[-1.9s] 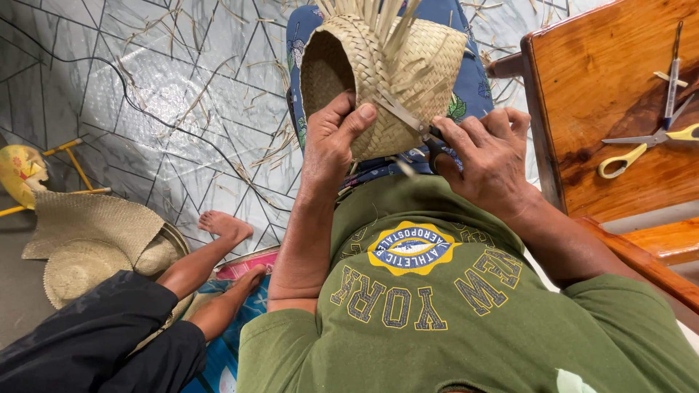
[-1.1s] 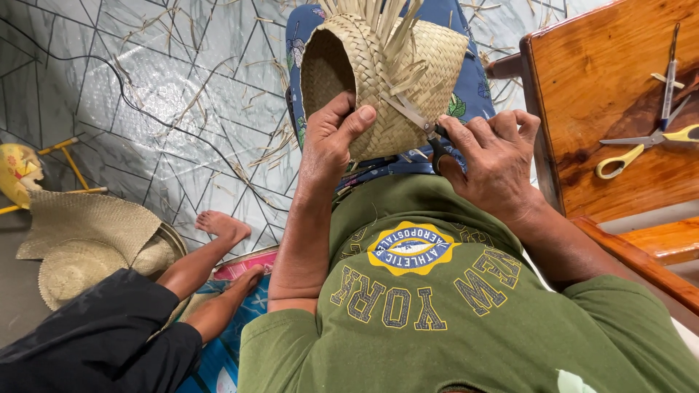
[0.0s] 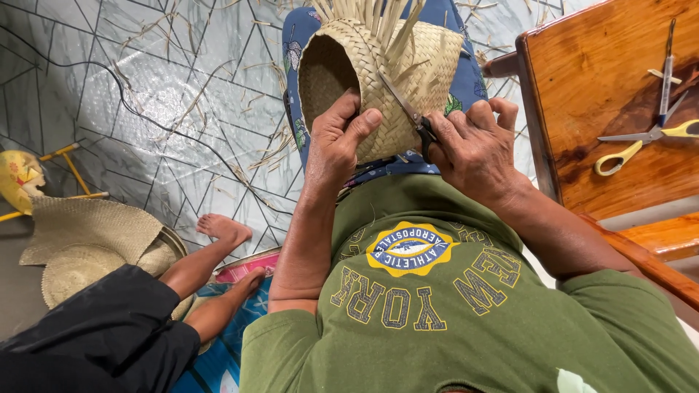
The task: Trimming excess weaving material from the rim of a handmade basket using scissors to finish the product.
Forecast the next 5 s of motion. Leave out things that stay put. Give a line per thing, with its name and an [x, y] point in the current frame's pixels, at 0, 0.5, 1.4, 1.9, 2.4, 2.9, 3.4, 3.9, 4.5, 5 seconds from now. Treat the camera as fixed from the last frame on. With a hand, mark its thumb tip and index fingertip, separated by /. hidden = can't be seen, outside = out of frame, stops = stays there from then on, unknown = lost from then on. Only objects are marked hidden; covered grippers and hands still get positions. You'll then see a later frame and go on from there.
woven straw basket: [379, 87] [379, 85] [366, 79] [367, 78] [370, 79] stops
black-handled scissors: [418, 122] [424, 134] [410, 155] [432, 144] [410, 146] [408, 142] [411, 137] [405, 128] [413, 141] [409, 154]
left hand: [374, 117]/[380, 107] [369, 111]/[358, 100] [305, 89]/[320, 93] [317, 96]/[325, 86] [322, 96]/[331, 94] [331, 93]/[341, 92] [354, 96]/[360, 98] [353, 89]/[364, 95] [336, 92]/[346, 96] [328, 91]/[339, 97]
right hand: [426, 131]/[431, 114] [426, 154]/[430, 121] [412, 169]/[410, 142] [419, 168]/[418, 138] [413, 165]/[413, 130] [417, 165]/[417, 132] [418, 157]/[420, 123] [408, 150]/[416, 115] [426, 161]/[421, 134] [415, 188]/[409, 158]

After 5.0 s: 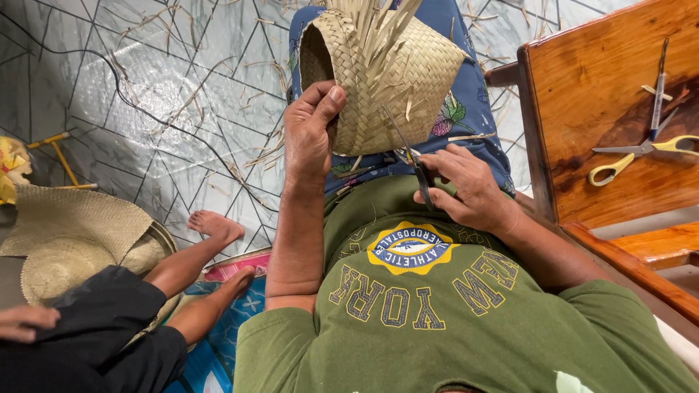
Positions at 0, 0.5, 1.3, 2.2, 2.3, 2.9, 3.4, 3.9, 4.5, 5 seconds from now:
black-handled scissors: [413, 156] [406, 152] [411, 142] [410, 150] [412, 146] [423, 128] [427, 133] [419, 130] [418, 127] [417, 146]
left hand: [337, 89]/[347, 96] [331, 89]/[339, 96] [333, 88]/[340, 82] [337, 90]/[347, 92] [340, 92]/[349, 94] [357, 101]/[357, 76] [361, 105]/[359, 81] [369, 107]/[367, 83] [367, 107]/[361, 79] [367, 105]/[367, 90]
right hand: [418, 189]/[412, 160] [417, 196]/[409, 179] [420, 170]/[421, 132] [412, 178]/[414, 145] [414, 172]/[415, 138] [435, 154]/[437, 115] [443, 156]/[441, 120] [430, 149]/[433, 111] [433, 144]/[432, 113] [424, 163]/[423, 140]

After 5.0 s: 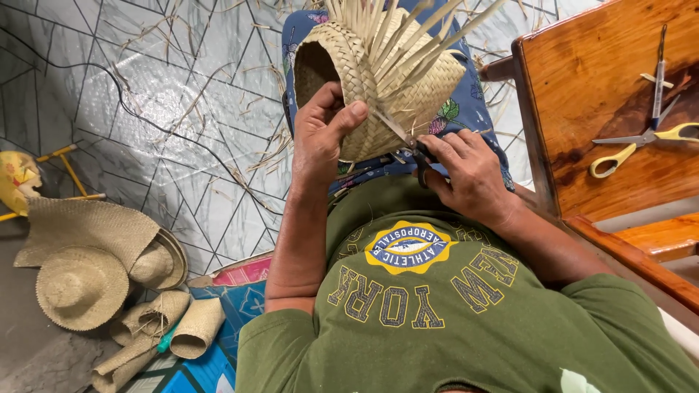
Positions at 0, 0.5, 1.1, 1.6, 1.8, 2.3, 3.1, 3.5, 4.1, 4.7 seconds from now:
black-handled scissors: [413, 145] [413, 147] [412, 139] [412, 140] [412, 138] [410, 134] [420, 144] [420, 133] [413, 135] [406, 136]
left hand: [360, 106]/[360, 91] [339, 101]/[332, 85] [358, 103]/[349, 88] [360, 102]/[352, 88] [367, 105]/[360, 94] [377, 104]/[369, 93] [355, 101]/[352, 94] [357, 105]/[355, 98] [371, 111]/[367, 102] [372, 108]/[364, 106]
right hand: [421, 162]/[419, 139] [421, 162]/[420, 136] [420, 165]/[422, 133] [424, 160]/[423, 131] [422, 154]/[422, 126] [410, 142]/[423, 123] [429, 156]/[425, 132] [422, 162]/[428, 126] [414, 160]/[427, 128] [411, 156]/[424, 127]

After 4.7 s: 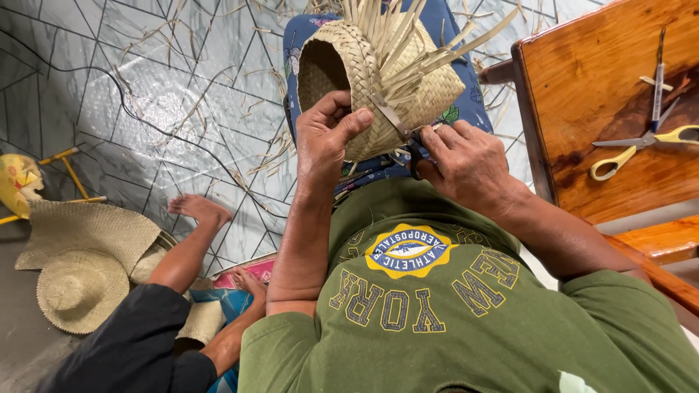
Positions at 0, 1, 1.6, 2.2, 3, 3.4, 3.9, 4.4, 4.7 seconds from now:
woven straw basket: [379, 87] [364, 84] [364, 86] [352, 77] [350, 50] [381, 66] [387, 85] [387, 55] [390, 59]
black-handled scissors: [407, 138] [409, 142] [427, 132] [406, 147] [403, 165] [410, 167] [483, 122] [470, 68] [475, 86]
left hand: [373, 110]/[366, 108] [342, 105]/[337, 85] [346, 124]/[334, 88] [319, 105]/[316, 99] [299, 63]/[311, 70] [330, 43]/[332, 60] [397, 33]/[388, 37] [368, 67]/[380, 48] [361, 66]/[373, 48]
right hand: [412, 157]/[425, 128] [417, 160]/[417, 140] [424, 162]/[414, 131] [415, 177]/[398, 146] [416, 187]/[404, 161] [417, 186]/[408, 160] [443, 145]/[453, 106] [441, 112]/[443, 78] [445, 130]/[450, 95]

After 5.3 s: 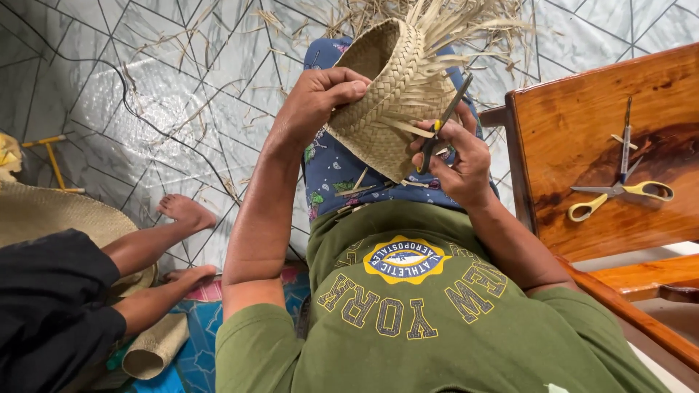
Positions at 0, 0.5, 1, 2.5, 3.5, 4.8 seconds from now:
black-handled scissors: [438, 127] [420, 122] [456, 135] [423, 150] [439, 154] [441, 146]
left hand: [359, 89]/[370, 90] [358, 87]/[363, 92] [379, 111]/[385, 85] [370, 112]/[372, 97] [392, 114]/[392, 98] [403, 125]/[401, 99]
right hand: [417, 159]/[422, 127] [420, 156]/[412, 120] [432, 169]/[439, 131] [433, 179]/[435, 139] [448, 185]/[449, 149] [446, 157]/[450, 126]

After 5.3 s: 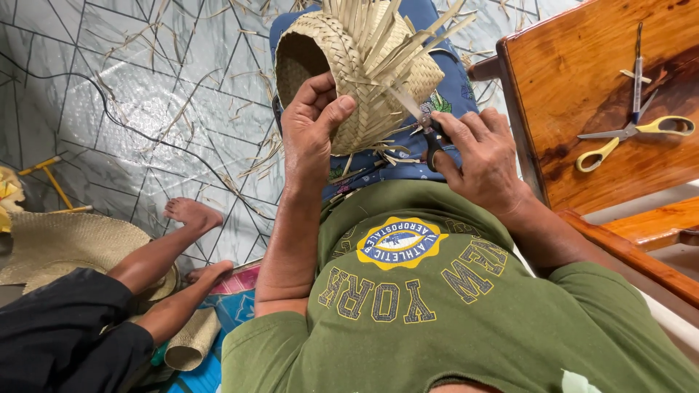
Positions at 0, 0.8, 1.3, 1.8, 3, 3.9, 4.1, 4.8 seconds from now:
black-handled scissors: [424, 120] [424, 117] [429, 122] [426, 119] [409, 144] [438, 125] stops
left hand: [349, 106]/[343, 79] [351, 107]/[346, 80] [349, 108]/[342, 81] [352, 110]/[346, 83] [358, 101]/[351, 79] stops
right hand: [438, 153]/[436, 114] [440, 153]/[438, 111] [442, 157]/[445, 117] [438, 153]/[440, 112] [431, 186]/[416, 168] [444, 157]/[451, 110] stops

